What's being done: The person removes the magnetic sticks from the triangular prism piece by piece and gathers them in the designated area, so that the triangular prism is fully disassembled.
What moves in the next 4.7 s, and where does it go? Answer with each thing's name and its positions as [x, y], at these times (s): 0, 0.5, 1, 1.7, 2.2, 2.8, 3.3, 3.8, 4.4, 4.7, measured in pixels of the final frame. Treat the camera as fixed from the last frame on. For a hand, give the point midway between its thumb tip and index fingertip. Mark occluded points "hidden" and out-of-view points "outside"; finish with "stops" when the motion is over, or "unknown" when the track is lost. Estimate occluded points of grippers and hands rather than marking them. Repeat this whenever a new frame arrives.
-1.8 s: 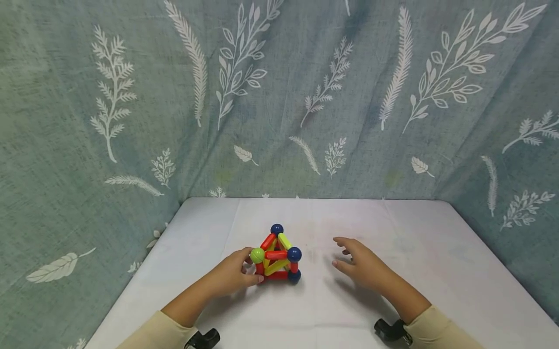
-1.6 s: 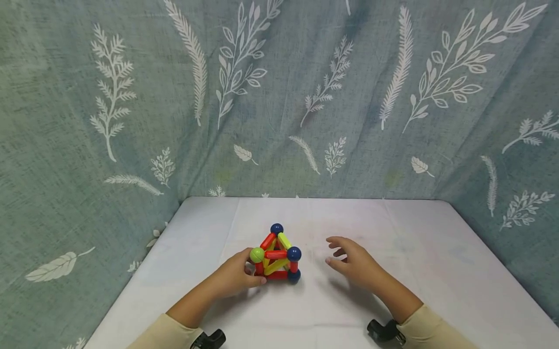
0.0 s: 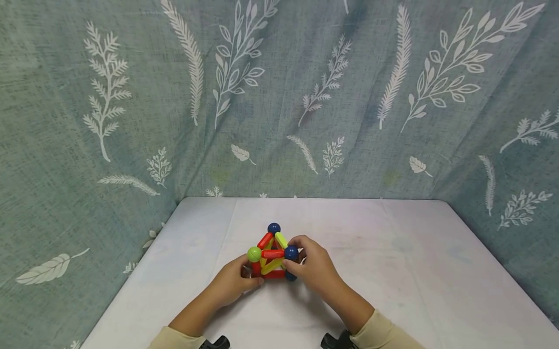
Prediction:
dark blue magnetic ball: [291, 253] [291, 254] [290, 254] [291, 254] [292, 256] [297, 253] [303, 246] [319, 241] [327, 239] [330, 241]
right hand: [275, 253] [274, 253] [273, 253] [274, 253] [273, 256] [275, 252] [285, 245] [303, 240] [314, 237] [317, 237]

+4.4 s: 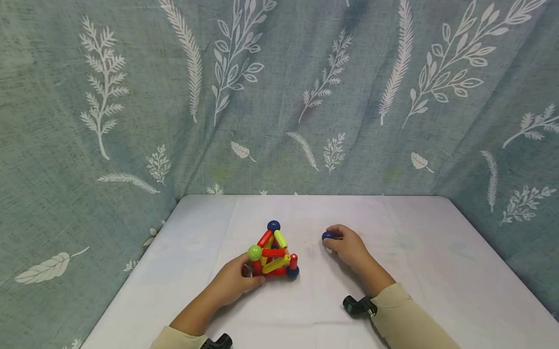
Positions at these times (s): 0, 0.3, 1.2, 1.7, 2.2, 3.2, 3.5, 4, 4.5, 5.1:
short red magnetic stick: [293, 261] [293, 261] [293, 261] [293, 261] [293, 261] [294, 260] [294, 258] [295, 258] [298, 255] [317, 240]
right hand: [314, 235] [317, 235] [320, 231] [302, 233] [282, 261] [279, 266] [279, 264] [281, 264] [289, 259] [308, 244]

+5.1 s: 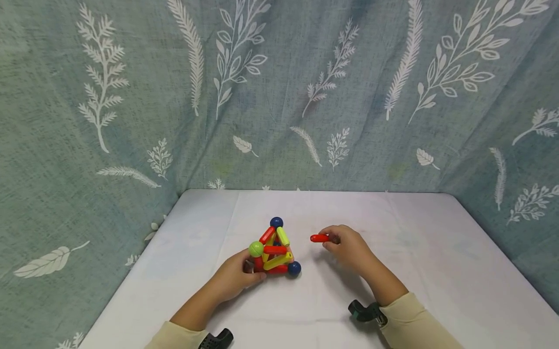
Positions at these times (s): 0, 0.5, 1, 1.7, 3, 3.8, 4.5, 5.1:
short red magnetic stick: [320, 238] [347, 227] [367, 230] [369, 236] stops
right hand: [311, 241] [337, 229] [355, 232] [359, 238] [350, 226] [296, 251] [278, 259] [278, 265]

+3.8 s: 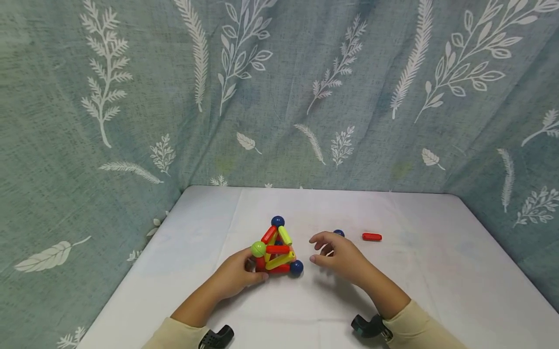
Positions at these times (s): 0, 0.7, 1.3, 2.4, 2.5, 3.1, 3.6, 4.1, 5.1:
long yellow magnetic stick: [279, 261] [280, 261] [282, 265] [287, 266] [288, 266] [301, 256] [324, 242] [351, 233] [401, 233]
right hand: [299, 250] [281, 258] [280, 264] [284, 264] [285, 263] [299, 253] [322, 239] [348, 230] [400, 231]

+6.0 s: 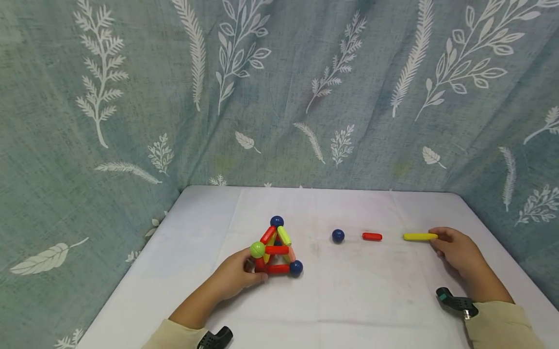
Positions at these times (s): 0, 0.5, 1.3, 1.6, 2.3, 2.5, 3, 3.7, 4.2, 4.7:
right hand: [420, 235] [421, 237] [393, 224] [359, 232] [301, 260] [290, 253] [274, 253] [269, 258] [268, 261] [266, 264]

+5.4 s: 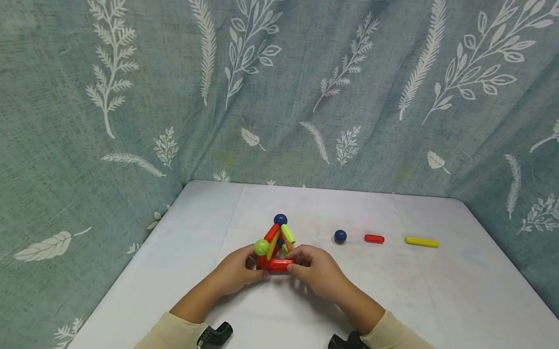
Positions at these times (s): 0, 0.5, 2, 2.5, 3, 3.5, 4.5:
short red magnetic stick: [282, 264] [302, 251] [368, 245] [377, 248] [380, 248] [382, 247] [389, 248]
right hand: [276, 262] [294, 252] [359, 246] [369, 247] [373, 248] [375, 246] [338, 247]

